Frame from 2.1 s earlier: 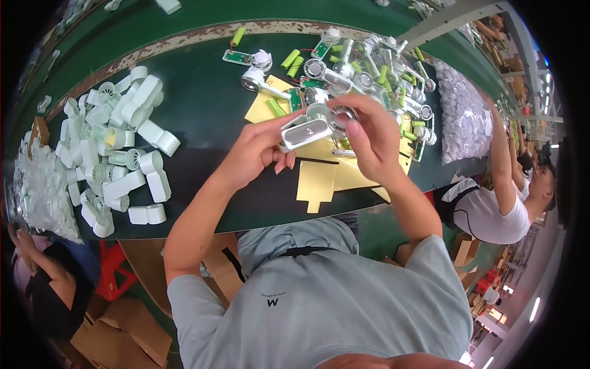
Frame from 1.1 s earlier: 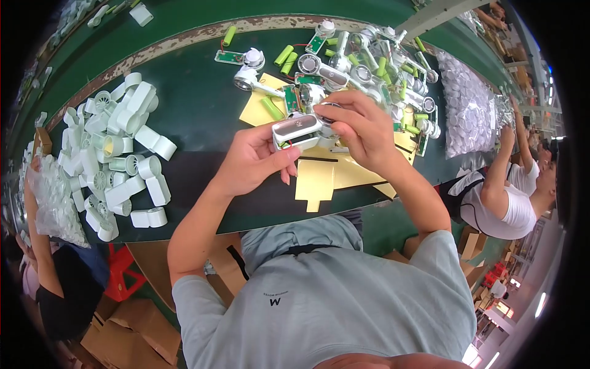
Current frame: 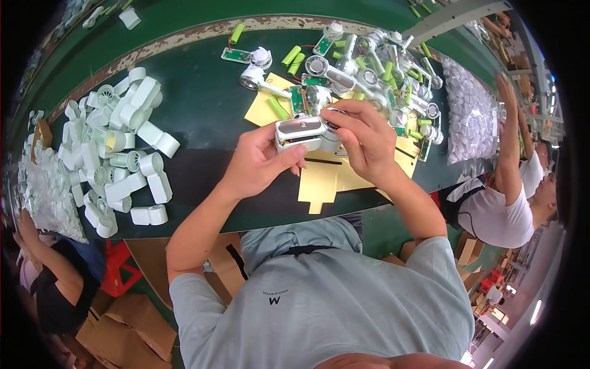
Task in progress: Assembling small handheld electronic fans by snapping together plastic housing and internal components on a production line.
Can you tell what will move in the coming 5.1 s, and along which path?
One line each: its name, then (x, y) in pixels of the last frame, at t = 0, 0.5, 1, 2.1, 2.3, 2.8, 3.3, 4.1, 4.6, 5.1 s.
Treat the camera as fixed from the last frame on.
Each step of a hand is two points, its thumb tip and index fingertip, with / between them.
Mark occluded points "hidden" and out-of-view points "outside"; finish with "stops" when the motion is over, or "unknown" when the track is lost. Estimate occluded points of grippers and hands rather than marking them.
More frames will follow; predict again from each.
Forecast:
fan front assembly with silver panel: (308, 126) (308, 125) (314, 130) (305, 162) (306, 164) (316, 166) (316, 167) (328, 134) (318, 125) outside
pale green fan housing: (309, 144) (309, 143) (318, 143) (303, 146) (303, 147) (314, 150) (312, 151) (314, 129) (306, 118) outside
left hand: (303, 150)/(307, 130) (282, 138)/(300, 128) (305, 150)/(311, 131) (320, 171)/(308, 127) (318, 171)/(307, 127) (316, 172)/(302, 128) (313, 165)/(300, 133) (290, 152)/(296, 131) (283, 142)/(287, 118) (166, 105)/(143, 84)
right hand: (337, 129)/(327, 112) (327, 136)/(324, 114) (334, 138)/(327, 118) (328, 119)/(318, 124) (329, 120)/(318, 125) (329, 120)/(318, 127) (331, 111)/(313, 127) (328, 100)/(308, 114) (308, 101)/(300, 99) outside

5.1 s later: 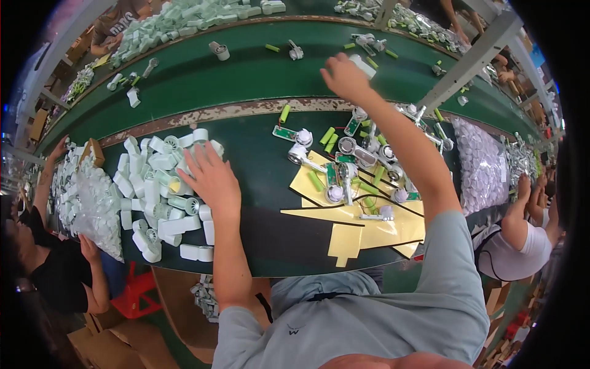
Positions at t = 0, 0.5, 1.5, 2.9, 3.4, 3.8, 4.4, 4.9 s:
pale green fan housing: (205, 157) (285, 178) (322, 179) (321, 175) (320, 175) (334, 188) (341, 201) (346, 206)
fan front assembly with silver panel: (296, 51) (296, 58) (372, 149) (347, 212) (323, 238) stops
small black foam pad: hidden hidden hidden hidden hidden (363, 258) (347, 240) (350, 241)
left hand: (226, 163)/(209, 143) (275, 165)/(278, 149) (306, 174)/(324, 174) (318, 193)/(310, 160) (319, 190)/(318, 162) (326, 205)/(330, 172) (333, 213)/(339, 183) (334, 216)/(346, 194)
right hand: (325, 72)/(333, 68) (295, 69)/(297, 57) (357, 163)/(364, 134) (350, 223)/(349, 217) (329, 259)/(317, 253) (358, 269)/(352, 257) (354, 243)/(355, 237) (353, 248)/(358, 236)

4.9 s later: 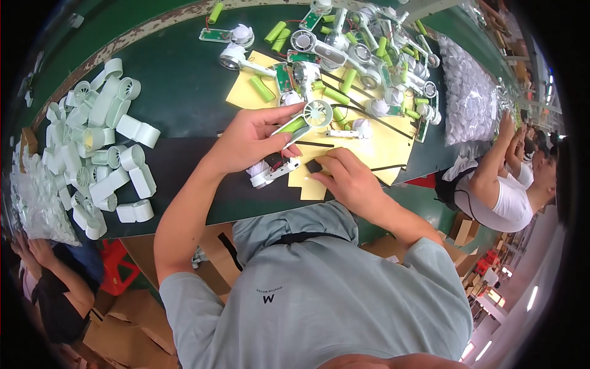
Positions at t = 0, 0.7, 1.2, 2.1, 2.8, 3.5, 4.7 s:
pale green fan housing: (305, 122) (295, 132) (292, 133) (293, 127) (295, 126) (279, 81) (297, 123)
fan front assembly with silver panel: (273, 172) (276, 170) (275, 172) (274, 166) (273, 166) (266, 154) (298, 100)
small black foam pad: (313, 166) (300, 123) (291, 133) (293, 128) (294, 127) hidden hidden
left hand: (290, 136)/(303, 106) (290, 139)/(308, 113) (288, 140)/(308, 109) (287, 130)/(308, 111) (287, 120)/(303, 113) (251, 91)/(261, 52) (268, 120)/(293, 104)
right hand: (319, 176)/(324, 160) (312, 138)/(317, 125) (316, 142)/(299, 126) (322, 127)/(305, 113) (316, 134)/(302, 121) (278, 191)/(308, 128) (327, 106)/(316, 87)

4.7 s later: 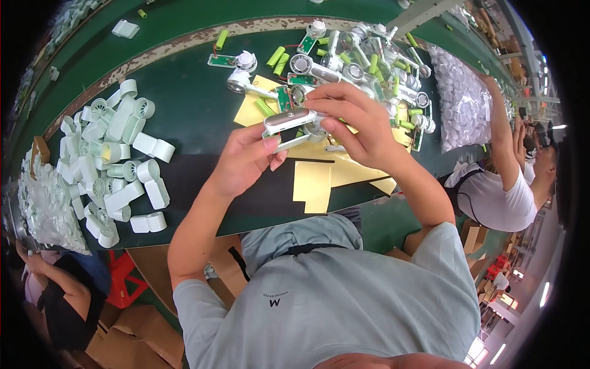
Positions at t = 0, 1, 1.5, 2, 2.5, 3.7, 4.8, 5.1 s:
pale green fan housing: (296, 139) (292, 136) (286, 136) (287, 133) (288, 137) (280, 148) (276, 140) (273, 131)
fan front assembly with silver panel: (296, 118) (295, 117) (289, 118) (293, 116) (294, 124) (288, 137) (288, 128) (286, 113)
left hand: (270, 138)/(292, 123) (275, 132)/(276, 114) (262, 128)/(272, 117) (281, 139)/(279, 113) (287, 142)/(286, 115) (295, 152)/(277, 129) (288, 140)/(276, 123) (284, 132)/(279, 108)
right hand: (321, 122)/(310, 106) (317, 129)/(302, 114) (312, 133)/(297, 116) (317, 128)/(300, 111) (321, 133)/(302, 118) (298, 149)/(289, 124) (295, 144)/(287, 120) (301, 127)/(290, 98)

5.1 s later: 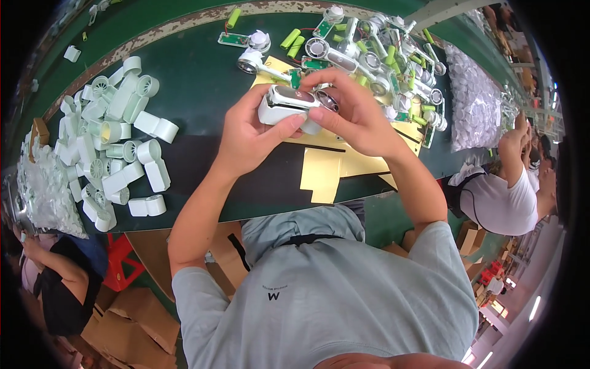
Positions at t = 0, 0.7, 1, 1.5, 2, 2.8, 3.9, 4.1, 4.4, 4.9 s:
pale green fan housing: (286, 115) (283, 125) (284, 116) (291, 113) (315, 112) (306, 122) (307, 135) (307, 138) (295, 112) (301, 120)
fan front assembly with silver panel: (301, 98) (286, 103) (287, 94) (287, 93) (314, 129) (309, 139) (311, 149) (311, 150) (308, 120) (313, 127)
left hand: (298, 118)/(292, 92) (296, 122)/(282, 97) (300, 122)/(278, 96) (281, 107)/(273, 82) (304, 140)/(306, 112) (308, 145)/(303, 102) (309, 160)/(290, 137) (310, 155)/(293, 138) (302, 134)/(293, 129) (309, 147)/(307, 120)
right hand: (315, 114)/(305, 83) (312, 106)/(296, 90) (310, 98)/(300, 81) (309, 102)/(299, 79) (332, 86)/(310, 90) (334, 94)/(323, 98) (334, 95)/(322, 111) (330, 92)/(318, 112) (356, 68)/(312, 85) (339, 71)/(312, 92)

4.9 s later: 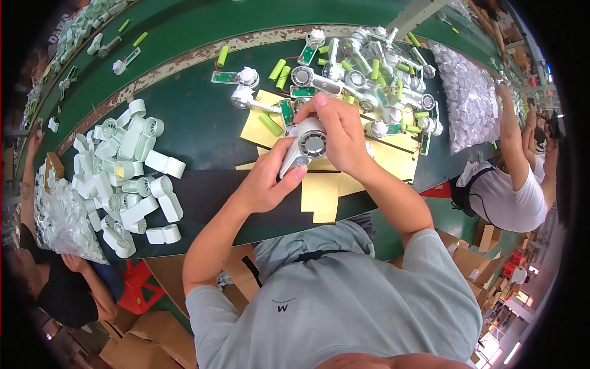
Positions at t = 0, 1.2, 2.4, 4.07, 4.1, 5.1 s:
pale green fan housing: (293, 149) (273, 129) (223, 77) (184, 5) stops
fan front assembly with silver panel: (305, 153) (284, 139) (225, 100) (192, 6) stops
fan front assembly with silver panel: hidden outside (202, 9) (350, 187) (349, 187) (339, 197)
pale green fan housing: (132, 137) (132, 137) (132, 137) (125, 134) (125, 136) (287, 141)
left hand: (304, 172)/(301, 146) (291, 157)/(293, 135) (254, 143)/(255, 118) (135, 130)/(117, 119) (136, 133)/(118, 123) (270, 130)/(300, 126)
right hand: (321, 98)/(301, 120) (293, 93)/(281, 101) (213, 19)/(202, 7) (330, 187)/(335, 166) (330, 187)/(336, 164) (326, 192)/(339, 186)

